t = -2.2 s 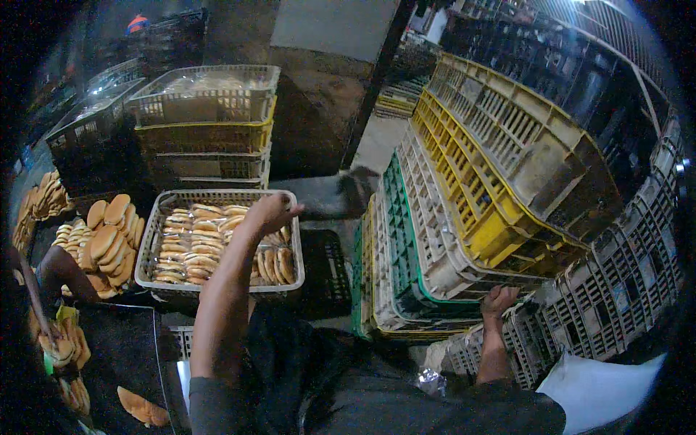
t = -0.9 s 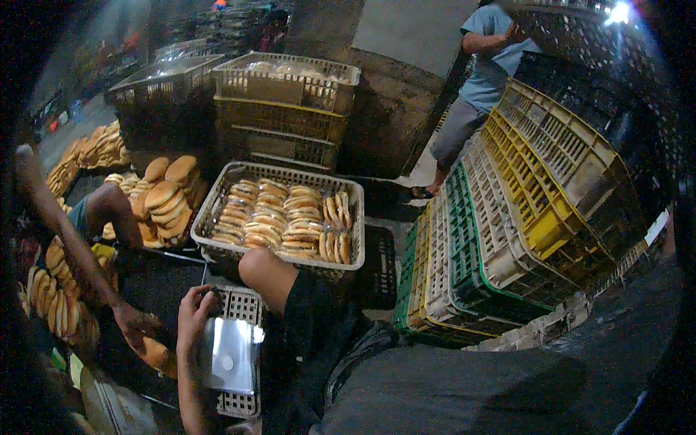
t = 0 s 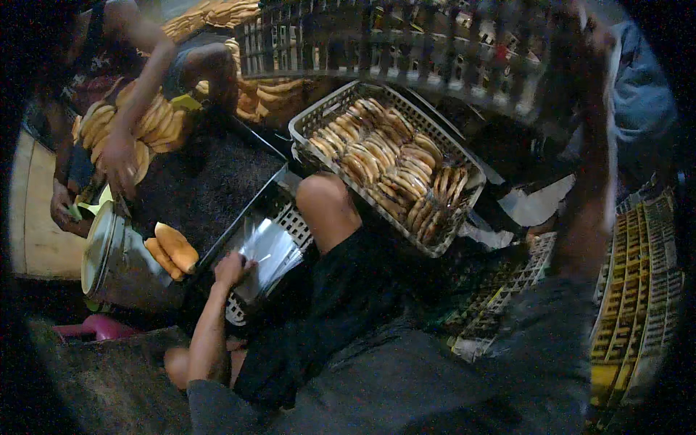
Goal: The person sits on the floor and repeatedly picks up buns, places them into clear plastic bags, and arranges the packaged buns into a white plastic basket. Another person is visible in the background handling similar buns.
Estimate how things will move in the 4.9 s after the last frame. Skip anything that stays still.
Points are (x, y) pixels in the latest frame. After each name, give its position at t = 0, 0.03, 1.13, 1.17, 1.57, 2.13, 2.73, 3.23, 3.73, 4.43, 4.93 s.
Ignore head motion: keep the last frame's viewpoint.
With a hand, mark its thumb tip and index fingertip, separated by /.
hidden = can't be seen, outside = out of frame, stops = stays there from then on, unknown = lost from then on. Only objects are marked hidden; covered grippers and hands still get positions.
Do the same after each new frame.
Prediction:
white perforated plastic basket: (402, 49) (432, 68) (414, 147) (415, 145) (408, 139) stops
chocolate-filled bun: (176, 246) (176, 246) (176, 246) (176, 246) (176, 246) (181, 228) (185, 218) (242, 203) (253, 190) (227, 200) (205, 193)
clear plastic bag: (264, 252) (282, 242) (252, 212) (255, 213) (256, 186) (201, 190) (143, 271) (183, 238) (195, 229) (190, 237) (215, 197)
left hand: (254, 263)/(239, 267) (257, 260)/(243, 264) (246, 232)/(244, 251) (248, 233)/(245, 252) (258, 211)/(245, 233) (175, 212)/(180, 208) (123, 283)/(135, 278) (140, 240)/(159, 238) (140, 252)/(163, 224) (145, 263)/(171, 243) (197, 224)/(190, 218)
right hand: (563, 71)/(572, 83) (557, 83)/(565, 94) (440, 228)/(450, 218) (437, 226)/(448, 218) (265, 179)/(265, 168) (248, 191)/(250, 198) (220, 214)/(228, 203) (301, 140)/(283, 138) (305, 147)/(288, 145) (288, 149)/(279, 147) (264, 169)/(264, 149)

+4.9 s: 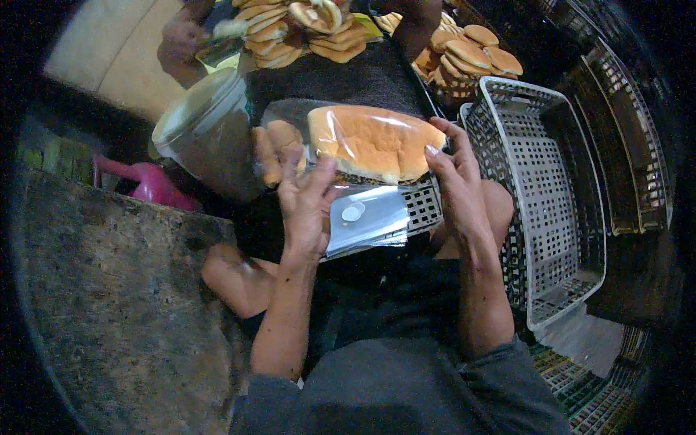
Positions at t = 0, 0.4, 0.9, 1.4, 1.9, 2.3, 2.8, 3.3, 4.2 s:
chocolate-filled bun: (375, 144) (382, 128) (504, 133) hidden hidden hidden hidden hidden (501, 131)
chocolate-filled bun: hidden hidden (333, 29) (333, 29) (333, 29) (319, 148) (360, 138) (352, 145) (506, 133)
clear plastic bag: (348, 141) (383, 128) (504, 130) hidden hidden hidden hidden hidden (501, 131)
clear plastic bag: hidden hidden (357, 207) (407, 159) (239, 163) (282, 168) (257, 162) (344, 145) (506, 133)
left hand: (317, 160)/(304, 146) (333, 144)/(347, 130) (371, 222)/(348, 226) (359, 179)/(392, 191) (205, 186)/(224, 177) (216, 186)/(236, 179) (196, 186)/(211, 176) (286, 157)/(287, 142) (373, 224)/(350, 227)
right hand: (426, 147)/(429, 125) (434, 175)/(446, 149) (503, 115)/(517, 106) (446, 188)/(439, 191) (348, 165)/(368, 138) (333, 162)/(347, 150) (375, 130)/(389, 117) (396, 134)/(394, 123) (510, 120)/(526, 108)

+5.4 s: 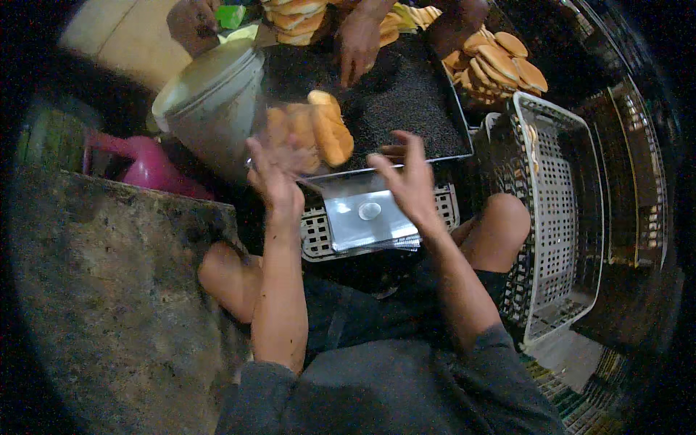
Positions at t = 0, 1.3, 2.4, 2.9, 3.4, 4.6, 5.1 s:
chocolate-filled bun: (331, 128) (373, 117) (547, 158) stops
chocolate-filled bun: (302, 136) (302, 136) (302, 136) (307, 133) (424, 153) (505, 144) (550, 159)
clear plastic bag: (288, 136) (364, 116) (547, 158) stops
clear plastic bag: hidden hidden (426, 205) (222, 185) (287, 154) (513, 153) (551, 159)
left hand: (239, 146)/(257, 137) (316, 146)/(328, 122) (422, 225)/(426, 227) (172, 191)/(189, 183) (217, 166)/(232, 154) (447, 130)/(442, 132) (382, 220)/(359, 225)
right hand: (376, 157)/(403, 133) (435, 180)/(472, 129) (455, 215)/(457, 209) (322, 160)/(322, 143) (456, 140)/(472, 116) (504, 179)/(521, 141) (548, 135)/(549, 132)

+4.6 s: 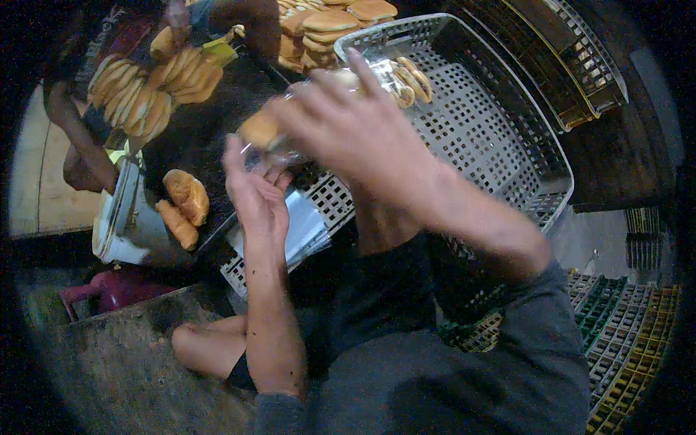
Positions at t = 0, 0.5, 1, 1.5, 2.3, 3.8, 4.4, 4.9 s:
chocolate-filled bun: (299, 111) (420, 75) stops
chocolate-filled bun: hidden hidden hidden hidden (179, 132) (242, 174) (152, 209) (281, 104)
clear plastic bag: (296, 117) (420, 75) stops
clear plastic bag: hidden (274, 231) (255, 201) (221, 201) (171, 215) (207, 188) (146, 215) (264, 119)
left hand: (223, 152)/(254, 141) (291, 236)/(277, 250) (237, 215)/(280, 199) (190, 232)/(202, 219) (139, 252)/(151, 242) (199, 199)/(191, 190) (151, 239)/(168, 196) (197, 165)/(208, 153)
right hand: (310, 146)/(293, 101) (399, 54)/(406, 50) (312, 188)/(314, 184) (272, 188)/(274, 186) (265, 149)/(267, 149) (269, 147)/(283, 121) (200, 229)/(196, 220) (351, 118)/(322, 75)

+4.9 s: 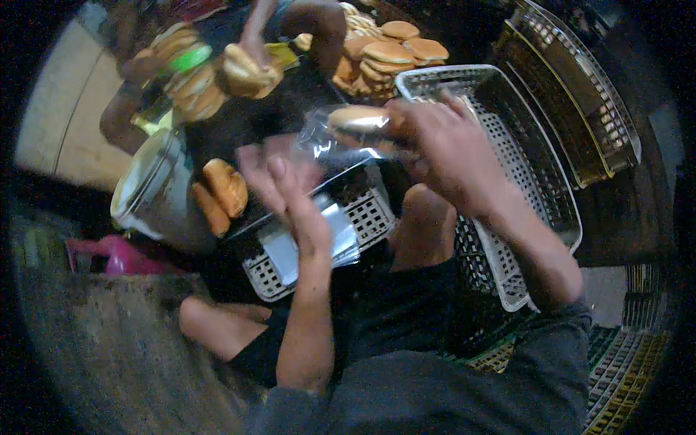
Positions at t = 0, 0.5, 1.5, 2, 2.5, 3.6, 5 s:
chocolate-filled bun: (368, 122) (483, 120) stops
chocolate-filled bun: (250, 72) (250, 72) (250, 72) (313, 179) (279, 188) (482, 116) (491, 113)
chocolate-filled bun: hidden hidden hidden hidden hidden (243, 112) (305, 155)
clear plastic bag: (350, 130) (483, 120) stops
clear plastic bag: hidden (303, 240) (198, 241) (213, 201) (273, 186) (480, 114) (491, 113)
clear plastic bag: hidden hidden hidden hidden hidden (295, 249) (208, 202)
left hand: (275, 154)/(277, 147) (316, 258)/(296, 266) (161, 265)/(176, 255) (153, 234)/(174, 235) (237, 201)/(229, 180) (331, 251)/(315, 260) (151, 240)/(168, 236)
right hand: (421, 149)/(408, 107) (479, 84)/(487, 73) (257, 198)/(267, 165) (362, 134)/(353, 111) (327, 178)/(333, 133) (488, 93)/(487, 94) (314, 148)/(316, 139)

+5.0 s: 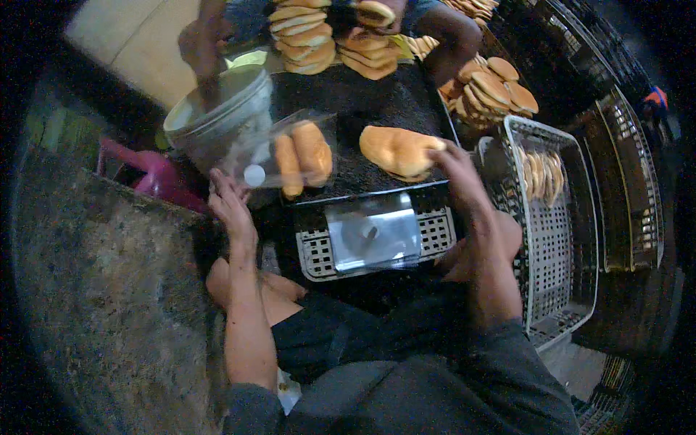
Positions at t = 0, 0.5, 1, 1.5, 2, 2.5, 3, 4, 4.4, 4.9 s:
chocolate-filled bun: (402, 151) (396, 149) (414, 137) (571, 162) (569, 178) stops
chocolate-filled bun: hidden hidden (426, 58) (426, 58) (426, 58) (426, 58) (342, 137) (392, 152) (552, 203) hidden
clear plastic bag: (281, 156) (358, 146) (402, 135) (565, 159) (569, 178) stops
clear plastic bag: hidden hidden hidden hidden (416, 191) (407, 186) (271, 177) (409, 153) (554, 203) hidden
left hand: (214, 172)/(232, 174) (283, 158)/(293, 133) (384, 159)/(373, 145) (479, 193)/(453, 196) (416, 211)/(401, 218) (350, 151)/(353, 152) (206, 188)/(232, 196) (358, 163)/(363, 146) (405, 232)/(380, 233) (414, 235)/(397, 237)
right hand: (429, 150)/(425, 141) (466, 150)/(451, 129) (498, 199)/(504, 167) (581, 191)/(600, 167) (441, 192)/(441, 171) (464, 190)/(453, 195) (363, 167)/(374, 146) (454, 192)/(479, 173) (551, 223)/(570, 200) (434, 215)/(436, 194)

